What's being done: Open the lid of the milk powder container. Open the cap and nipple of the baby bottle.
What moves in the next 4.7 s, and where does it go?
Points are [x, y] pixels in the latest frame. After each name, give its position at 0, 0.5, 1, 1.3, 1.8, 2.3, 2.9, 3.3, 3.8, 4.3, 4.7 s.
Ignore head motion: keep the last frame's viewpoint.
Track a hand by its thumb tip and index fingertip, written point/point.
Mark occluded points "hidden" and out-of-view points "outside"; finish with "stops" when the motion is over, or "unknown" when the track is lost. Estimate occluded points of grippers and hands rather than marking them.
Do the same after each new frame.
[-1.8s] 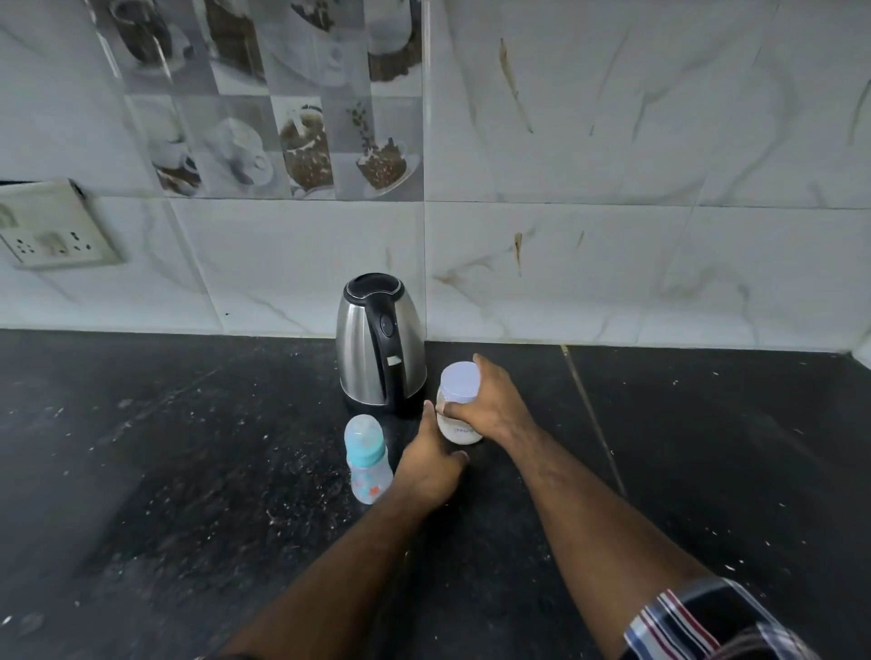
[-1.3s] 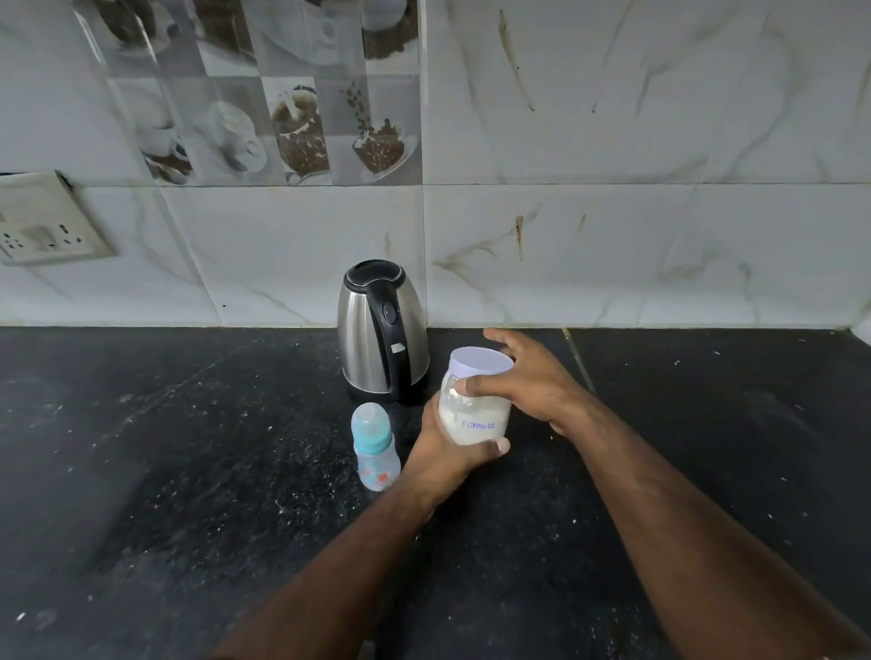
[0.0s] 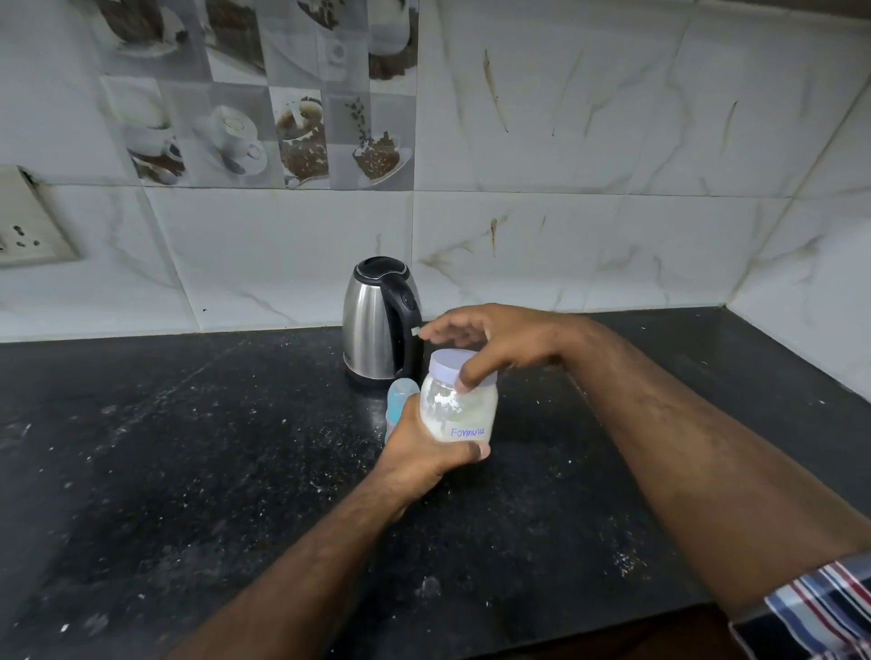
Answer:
clear milk powder jar: [459, 408] [492, 415] [511, 412] [512, 412] [503, 407] [511, 400] [529, 401] [531, 403] [496, 415] stops
lavender jar lid: [460, 366] [485, 372] [501, 374] [507, 375] [516, 362] [512, 387] stops
baby bottle body: [395, 433] [395, 433] [395, 433] [395, 433] [395, 433] [395, 433] [395, 433] [395, 433] [408, 442] [401, 449] [386, 456]
clear bottle cap: [403, 393] [403, 393] [403, 393] [403, 393] [403, 393] [403, 393] [403, 393] [403, 393] [407, 396] [421, 396] [409, 403]
left hand: [484, 452]/[454, 399] [507, 457]/[479, 410] [523, 456]/[485, 404] [524, 454]/[486, 408] [515, 459]/[492, 414] [522, 453]/[489, 409] [523, 447]/[481, 408] [468, 441]/[451, 437] [431, 426]/[400, 400] [431, 441]/[416, 412] [417, 449]/[402, 420]
right hand: [452, 390]/[421, 342] [459, 387]/[453, 352] [490, 390]/[464, 354] [489, 387]/[471, 358] [500, 372]/[517, 354] [523, 403]/[515, 371] [512, 428]/[485, 367] [501, 409]/[489, 353] [449, 388]/[447, 370] [413, 415]/[401, 390] [408, 431]/[386, 413]

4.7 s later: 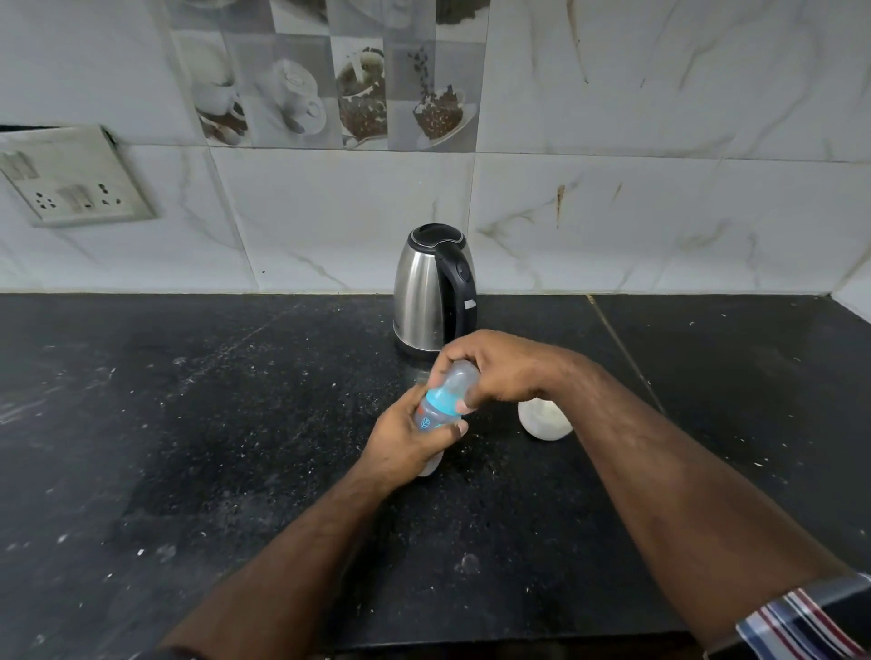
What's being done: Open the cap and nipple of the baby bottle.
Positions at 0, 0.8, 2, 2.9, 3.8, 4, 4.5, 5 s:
baby bottle body: [431, 430] [395, 424] [426, 408] [427, 407] [397, 407] [394, 410] [395, 415] [460, 412]
clear bottle cap: [460, 380] [447, 416] [445, 431] stops
nipple with turquoise ring: [444, 400] [396, 382] [434, 364] [433, 363] [457, 391] [448, 405] [439, 417] [440, 417]
left hand: [465, 426]/[450, 395] [421, 399]/[399, 381] [455, 396]/[443, 379] [452, 398]/[439, 377] [421, 394]/[403, 381] [417, 399]/[400, 386] [418, 405]/[399, 390] [484, 404]/[466, 390]
right hand: [457, 408]/[435, 388] [444, 442]/[445, 396] [426, 381]/[434, 333] [421, 387]/[432, 339] [457, 416]/[446, 375] [447, 424]/[434, 385] [436, 442]/[424, 393] [555, 356]/[541, 350]

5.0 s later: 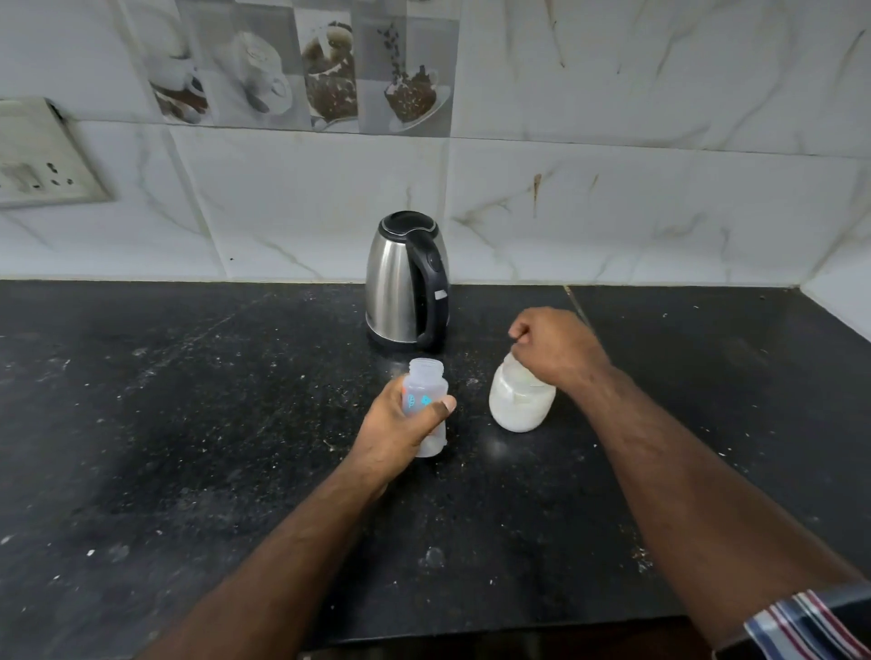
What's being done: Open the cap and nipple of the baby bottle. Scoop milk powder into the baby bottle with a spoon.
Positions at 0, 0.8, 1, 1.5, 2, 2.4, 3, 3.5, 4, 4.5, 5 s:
baby bottle body: [426, 406] [471, 428] [473, 429] [470, 428] [468, 423] [468, 424] [470, 424] [468, 405] [463, 393] [457, 392] [454, 389]
small mint green scoop: [529, 372] [532, 371] [533, 373] [535, 371] [536, 370] [540, 372] [537, 371] [531, 340] [498, 349] [479, 349] [475, 344]
left hand: [450, 397]/[433, 383] [496, 420]/[471, 402] [499, 420]/[473, 403] [495, 419]/[470, 401] [494, 415]/[468, 398] [495, 415]/[467, 395] [496, 415]/[470, 395] [495, 404]/[476, 374] [488, 405]/[470, 371] [486, 394]/[465, 365] [483, 389]/[464, 359]
right hand: [524, 348]/[511, 342] [543, 357]/[538, 357] [553, 349]/[544, 353] [525, 378]/[519, 374] [558, 366]/[557, 362] [557, 370]/[558, 363] [562, 371]/[564, 364] [557, 344]/[562, 336] [520, 347]/[530, 337] [503, 353]/[504, 355] [510, 347]/[505, 351]

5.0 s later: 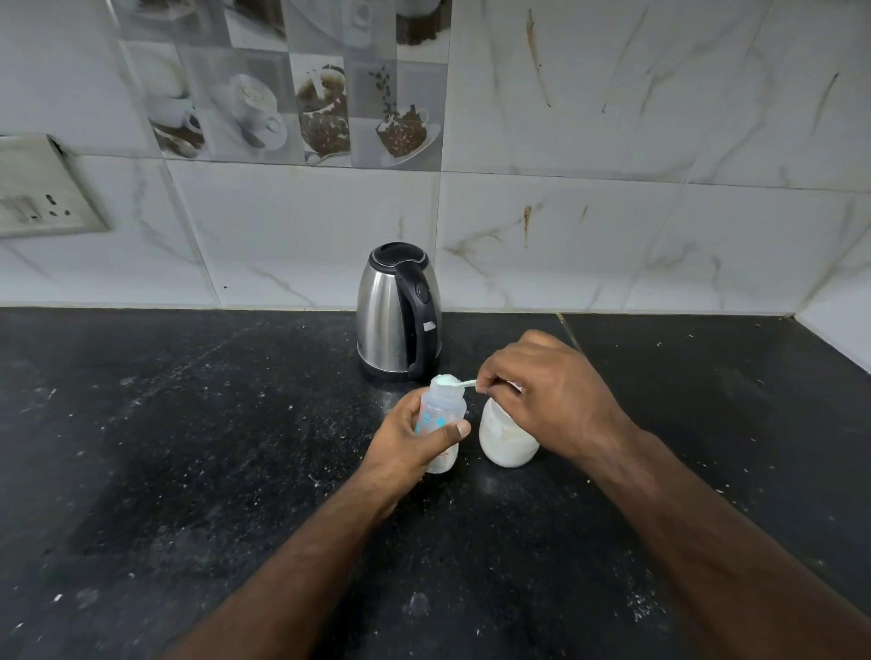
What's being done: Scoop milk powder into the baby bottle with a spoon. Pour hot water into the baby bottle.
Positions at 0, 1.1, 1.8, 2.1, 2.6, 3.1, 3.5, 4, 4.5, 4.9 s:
baby bottle body: [440, 425] [432, 412] [373, 408] [358, 414] [331, 433] [341, 423] [347, 407] [336, 402] [299, 394] [285, 399]
clear bottle cap: [397, 462] [397, 462] [397, 462] [397, 462] [397, 463] [390, 502] stops
nipple with turquoise ring: [397, 444] [397, 444] [397, 444] [397, 444] [396, 446] [389, 484] stops
small mint green scoop: [457, 382] [533, 387] [511, 406] stops
steel electric kettle: [399, 310] [399, 310] [399, 310] [399, 310] [399, 310] [399, 310] [399, 310] [396, 309] [393, 315] [391, 331]
left hand: [468, 426]/[450, 393] [459, 414]/[441, 381] [398, 405]/[379, 375] [382, 410]/[365, 381] [354, 433]/[337, 407] [365, 425]/[348, 401] [369, 407]/[348, 383] [358, 402]/[336, 377] [321, 389]/[293, 368] [309, 397]/[286, 370]
right hand: [494, 384]/[489, 388] [554, 372]/[557, 366] [507, 395]/[504, 394] [500, 365]/[500, 366] [383, 487]/[395, 419] [410, 497]/[392, 431] [438, 286]/[423, 321] [438, 273]/[403, 312] [459, 235]/[431, 281] [422, 203]/[429, 275]

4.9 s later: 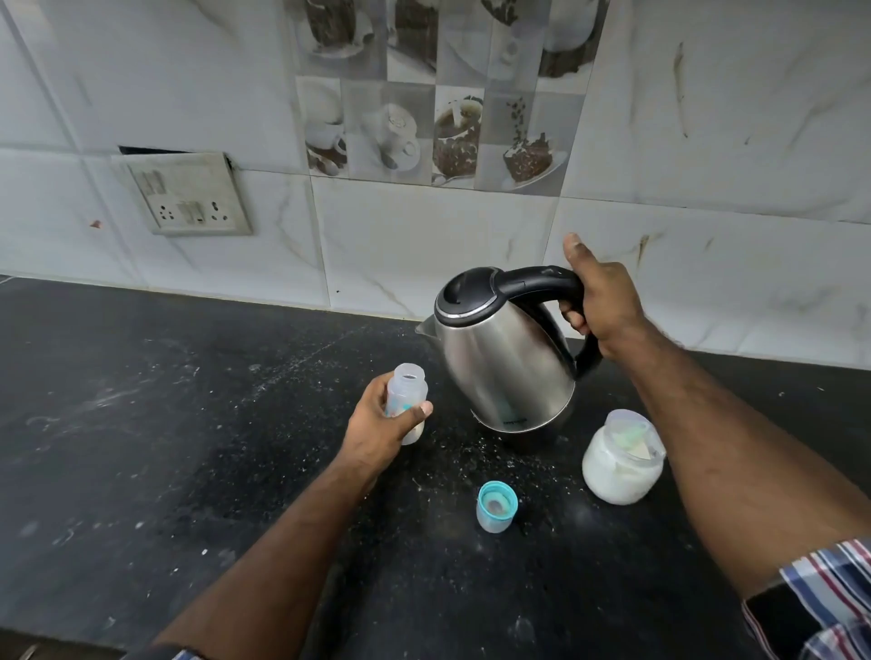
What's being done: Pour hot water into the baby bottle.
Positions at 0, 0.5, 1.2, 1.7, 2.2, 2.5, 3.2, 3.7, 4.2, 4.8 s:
baby bottle body: [406, 403] [409, 420] [416, 419] [417, 420] [418, 421] [419, 422] [420, 421] [421, 415] [436, 403] [446, 422]
steel electric kettle: [506, 350] [516, 369] [529, 364] [531, 365] [532, 366] [533, 366] [533, 366] [531, 369] [528, 364] [536, 342]
left hand: [429, 404]/[406, 375] [434, 422]/[411, 389] [441, 421]/[415, 387] [441, 422]/[417, 388] [442, 422]/[418, 389] [442, 422]/[419, 389] [442, 423]/[418, 389] [446, 414]/[421, 381] [459, 403]/[434, 371] [465, 427]/[446, 395]
right hand: [572, 230]/[566, 299] [539, 237]/[556, 307] [548, 233]/[565, 304] [549, 235]/[566, 306] [549, 237]/[569, 305] [550, 235]/[570, 304] [546, 239]/[569, 307] [566, 238]/[577, 307] [624, 278]/[599, 330] [611, 303]/[574, 337]

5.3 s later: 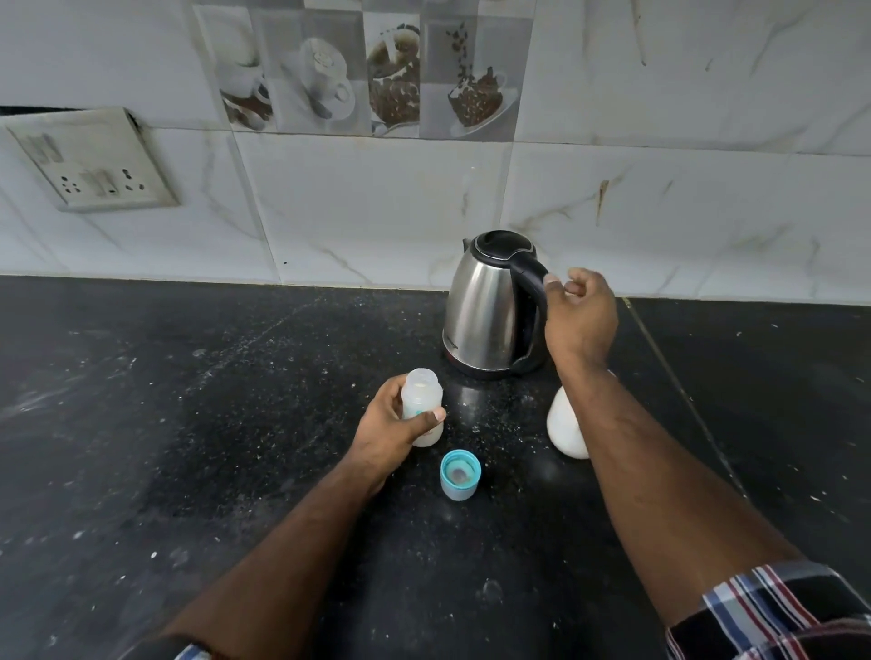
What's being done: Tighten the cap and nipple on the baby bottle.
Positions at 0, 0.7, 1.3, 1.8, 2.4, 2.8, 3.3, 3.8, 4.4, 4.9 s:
baby bottle body: [422, 407] [445, 433] [475, 448] [475, 453] [472, 455] [473, 448] stops
nipple with turquoise ring: [460, 469] [495, 463] [526, 467] [490, 419] [475, 425] [475, 417] [473, 415] [469, 414] [477, 413] [470, 417]
left hand: [443, 415]/[423, 382] [466, 442]/[446, 407] [493, 466]/[474, 424] [501, 469]/[479, 429] [496, 463]/[475, 423] [495, 459]/[479, 420] stops
right hand: [554, 274]/[563, 277] [476, 496]/[484, 448] [508, 501]/[505, 438] [495, 441]/[473, 399] [494, 431]/[455, 413] [489, 432]/[458, 402] [484, 437]/[467, 403] [460, 432]/[464, 385] [480, 447]/[456, 372] [469, 441]/[460, 398]

